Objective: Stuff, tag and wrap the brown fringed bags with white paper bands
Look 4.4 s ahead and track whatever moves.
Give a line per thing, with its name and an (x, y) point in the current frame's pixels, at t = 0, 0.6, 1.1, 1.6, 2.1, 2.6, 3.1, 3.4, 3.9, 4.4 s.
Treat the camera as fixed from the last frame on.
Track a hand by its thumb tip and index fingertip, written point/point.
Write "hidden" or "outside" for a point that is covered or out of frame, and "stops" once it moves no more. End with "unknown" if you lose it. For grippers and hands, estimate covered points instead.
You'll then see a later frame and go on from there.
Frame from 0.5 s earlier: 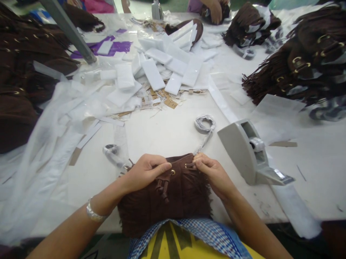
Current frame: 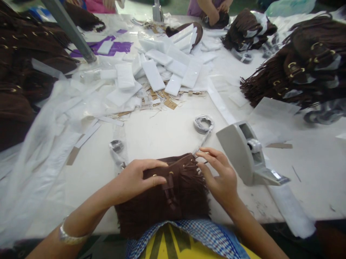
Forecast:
brown fringed bag: (163, 194) (163, 198) (154, 199) (156, 197) (159, 197) (160, 197) (161, 199) (162, 196) (164, 190) (159, 190)
left hand: (165, 179)/(169, 168) (182, 168)/(186, 170) (190, 178)/(195, 181) (176, 163)/(180, 161) (170, 166)/(169, 164) (161, 156)/(159, 158) (167, 164)/(167, 166) (156, 176)/(160, 161) (149, 159)/(152, 158) (137, 210)/(140, 200)
right hand: (199, 164)/(196, 157) (185, 196)/(177, 199) unknown

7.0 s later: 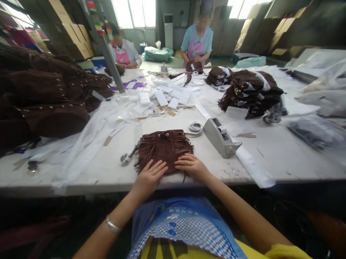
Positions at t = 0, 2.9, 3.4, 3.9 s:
large translucent white sheet: (236, 117) (212, 92) (156, 113) (146, 120)
right hand: (180, 169)/(172, 169) (218, 93)/(220, 91) (164, 105)/(165, 102) (150, 112)/(150, 109)

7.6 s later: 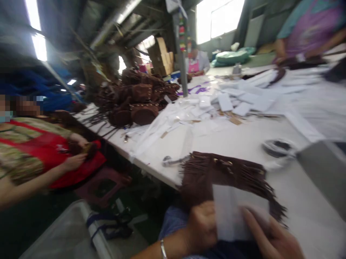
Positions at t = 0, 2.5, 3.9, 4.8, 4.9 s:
small white wrapping paper: (240, 214) (233, 189) (218, 184) (210, 191) (208, 191)
left hand: (232, 230)/(235, 227) (229, 191)/(233, 183) (223, 174)/(218, 174) (212, 187)/(211, 183) (209, 187)/(207, 185)

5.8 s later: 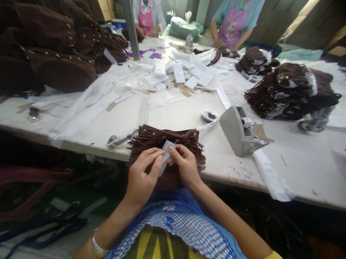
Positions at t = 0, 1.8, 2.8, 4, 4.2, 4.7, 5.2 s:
brown fringed bag: (167, 155) (159, 154) (159, 156) stops
piece of clear tape: hidden (258, 148) (164, 150) hidden hidden hidden hidden
piece of clear tape: hidden hidden hidden hidden (266, 138) (262, 146) (234, 153)
left hand: (161, 158)/(165, 150) (164, 156)/(160, 149) (165, 156)/(164, 149) (167, 155)/(162, 146) stops
right hand: (170, 147)/(169, 151) (260, 150)/(258, 152) (164, 150)/(173, 160) (275, 124)/(255, 135) (290, 128)/(273, 136) (266, 148)/(265, 148) (236, 155)/(234, 154)

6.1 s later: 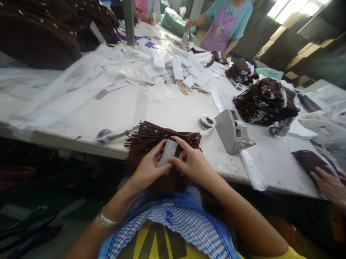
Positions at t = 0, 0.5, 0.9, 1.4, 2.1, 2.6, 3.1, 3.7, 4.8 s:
brown fringed bag: (164, 153) (166, 155) (172, 156) (175, 148) (173, 144) (173, 132) (179, 131) stops
small white wrapping paper: (168, 155) (169, 153) (170, 155) (175, 156) (165, 138) (168, 121) (178, 123) stops
left hand: (173, 163)/(167, 139) (174, 161)/(168, 138) (173, 156)/(168, 139) (175, 141)/(177, 138) (174, 120)/(173, 121) (176, 107)/(175, 105) (170, 155)/(185, 149) (180, 158)/(182, 154) (175, 158)/(188, 152)
right hand: (171, 159)/(172, 137) (173, 160)/(181, 137) (202, 141)/(200, 132) (205, 116)/(207, 110) (183, 139)/(181, 138) (182, 118)/(179, 111) (200, 156)/(194, 152) (206, 151)/(201, 149) (226, 152)/(217, 143)

